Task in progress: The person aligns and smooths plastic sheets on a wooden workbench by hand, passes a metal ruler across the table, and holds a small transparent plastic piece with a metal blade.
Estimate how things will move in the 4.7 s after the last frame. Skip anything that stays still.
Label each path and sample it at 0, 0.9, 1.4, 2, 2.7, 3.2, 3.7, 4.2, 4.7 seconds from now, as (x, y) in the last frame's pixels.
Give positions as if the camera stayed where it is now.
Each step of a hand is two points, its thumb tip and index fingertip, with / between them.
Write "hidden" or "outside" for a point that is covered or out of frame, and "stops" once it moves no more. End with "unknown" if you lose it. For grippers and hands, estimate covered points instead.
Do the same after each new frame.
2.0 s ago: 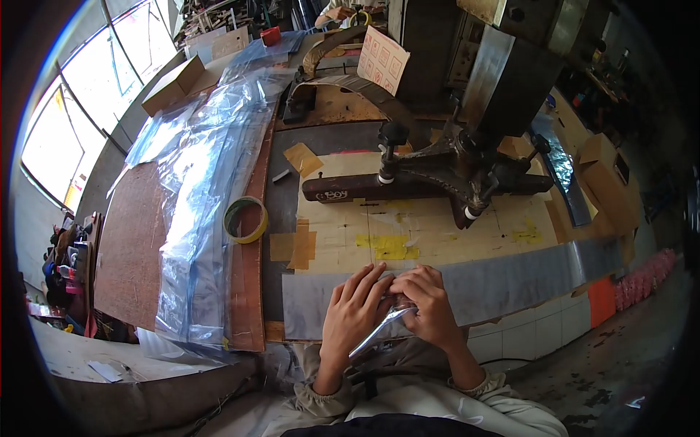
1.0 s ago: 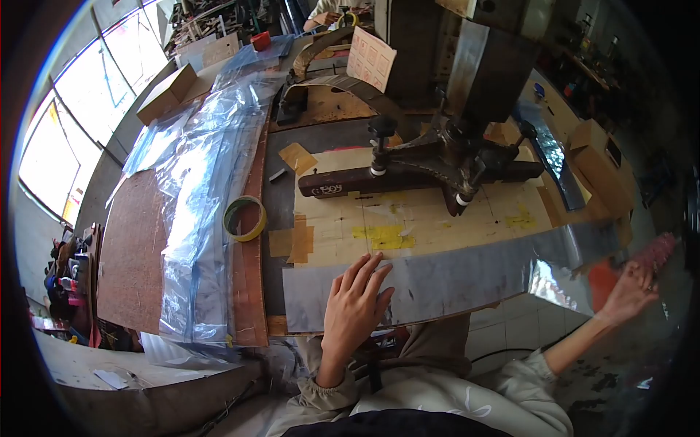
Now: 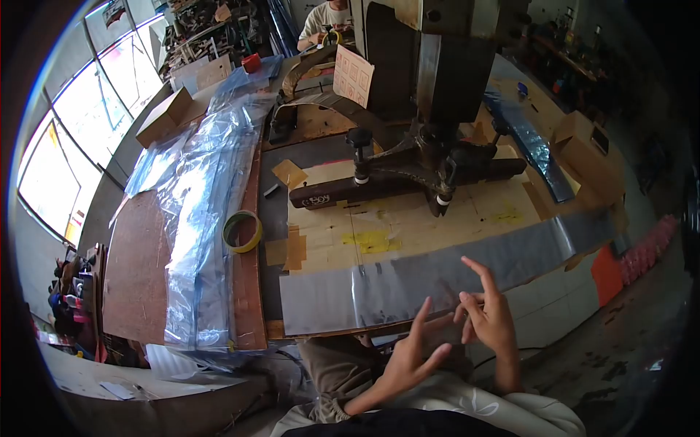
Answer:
transparent plastic sheet: (454, 326) (400, 293) (390, 287) (389, 287) (388, 284) (386, 280) stops
left hand: (447, 345)/(434, 305) (384, 301)/(374, 274) (373, 289)/(369, 266) (372, 289)/(365, 266) (370, 282)/(365, 260) (369, 274)/(364, 252) (370, 270)/(365, 249) stops
right hand: (462, 295)/(462, 265) (420, 268)/(411, 254) (414, 260)/(406, 246) (413, 261)/(404, 246) (413, 256)/(405, 242) (410, 249)/(402, 236) (409, 243)/(402, 232) stops

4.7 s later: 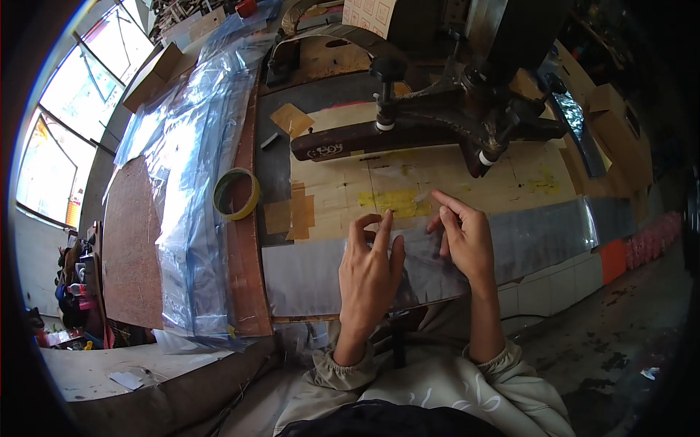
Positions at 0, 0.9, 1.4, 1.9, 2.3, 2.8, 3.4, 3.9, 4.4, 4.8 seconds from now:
transparent plastic sheet: (416, 249) (418, 245) (419, 244) (419, 250) (412, 267) (410, 264) (414, 262) (416, 273) (414, 268) (412, 268)
left hand: (396, 240)/(389, 212) (401, 242)/(391, 214) (401, 241)/(391, 214) (396, 245)/(389, 218) (398, 245)/(389, 218) (395, 248)/(391, 214) (398, 254)/(391, 216) (425, 313)/(411, 252) (414, 310)/(408, 251) (411, 309)/(405, 250)
right hand: (443, 207)/(432, 192) (445, 207)/(437, 189) (445, 208)/(437, 188) (439, 212)/(440, 190) (417, 259)/(420, 227) (415, 258)/(422, 230) (418, 258)/(424, 231) (419, 260)/(422, 230) (419, 260)/(423, 232) (420, 259)/(425, 235)

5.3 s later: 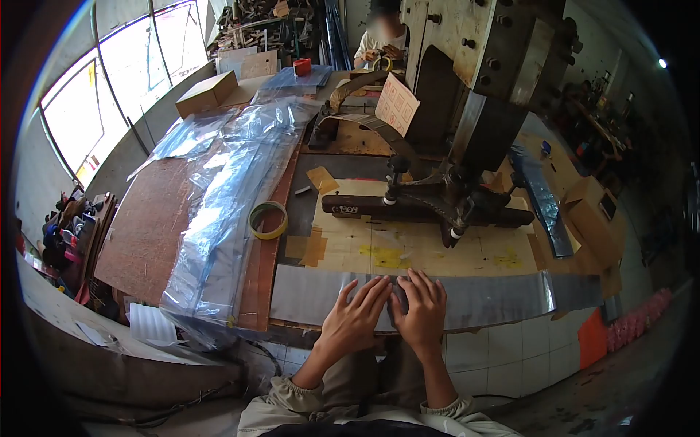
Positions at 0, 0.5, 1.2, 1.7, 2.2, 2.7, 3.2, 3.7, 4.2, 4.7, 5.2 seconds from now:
right hand: (396, 295)/(403, 280) (396, 296)/(404, 281) (401, 304)/(406, 283) (403, 305)/(407, 286) (404, 304)/(410, 292) (410, 304)/(410, 292) (409, 304)/(411, 291) unknown

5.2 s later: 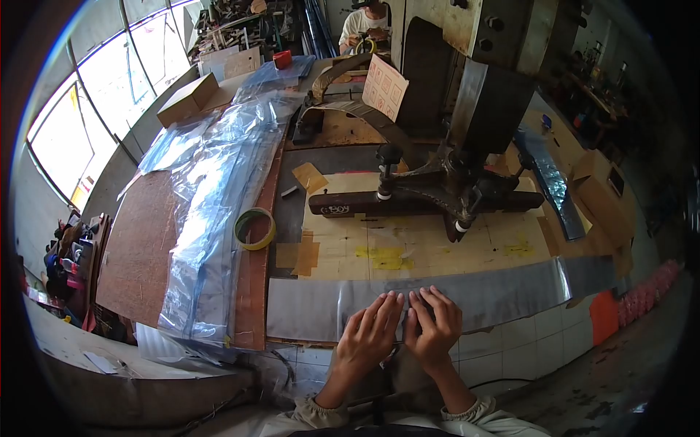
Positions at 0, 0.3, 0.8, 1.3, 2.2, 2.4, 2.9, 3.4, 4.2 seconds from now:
transparent plastic sheet: (404, 310) (404, 311) (404, 310) (404, 310) (397, 313) (399, 314) (403, 320) (417, 320) (439, 338)
left hand: (390, 323)/(398, 298) (390, 323)/(398, 297) (391, 323)/(398, 297) (390, 322)/(398, 298) (389, 327)/(401, 295) (388, 331)/(403, 294) (382, 327)/(406, 293) (384, 330)/(403, 293) (398, 294)/(354, 248)
right hand: (415, 311)/(415, 295) (414, 311)/(416, 296) (415, 311)/(415, 295) (415, 310)/(416, 295) (408, 314)/(417, 294) (408, 313)/(414, 294) (420, 300)/(419, 290) (441, 292)/(442, 283) (471, 336)/(474, 312)

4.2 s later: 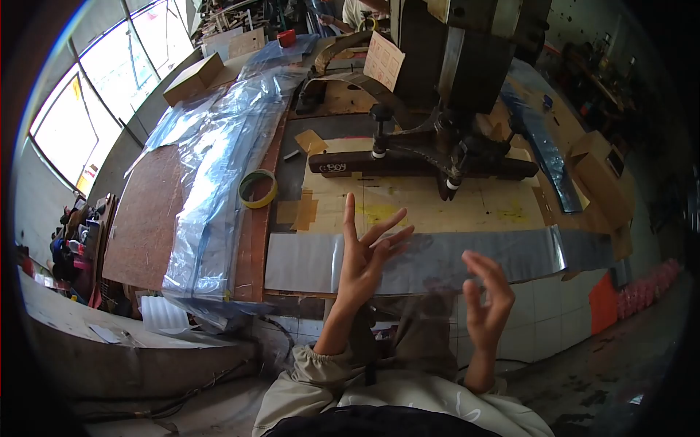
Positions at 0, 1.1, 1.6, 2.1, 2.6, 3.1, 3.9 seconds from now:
transparent plastic sheet: (427, 284) (417, 261) (415, 262) (409, 252) (379, 224) (378, 228) (373, 221)
left hand: (388, 240)/(347, 196) (373, 228)/(374, 228) (385, 235)/(373, 228) (378, 222)/(360, 203) (365, 195)/(359, 188) (377, 221)/(375, 208) (368, 220)/(370, 197)
right hand: (458, 282)/(462, 259) (462, 226)/(457, 223) (456, 232)/(457, 220) (450, 201)/(452, 195) (379, 241)/(393, 208) (375, 236)/(394, 204) (373, 224)/(391, 201)

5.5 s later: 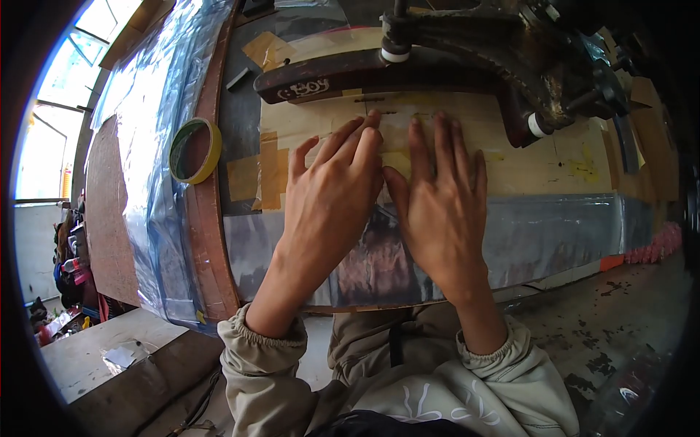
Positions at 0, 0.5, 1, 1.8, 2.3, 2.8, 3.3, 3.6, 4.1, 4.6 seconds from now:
left hand: (372, 163)/(383, 113) (376, 169)/(383, 142) stops
right hand: (388, 170)/(420, 124) (393, 164)/(420, 118) (393, 158)/(423, 114) stops

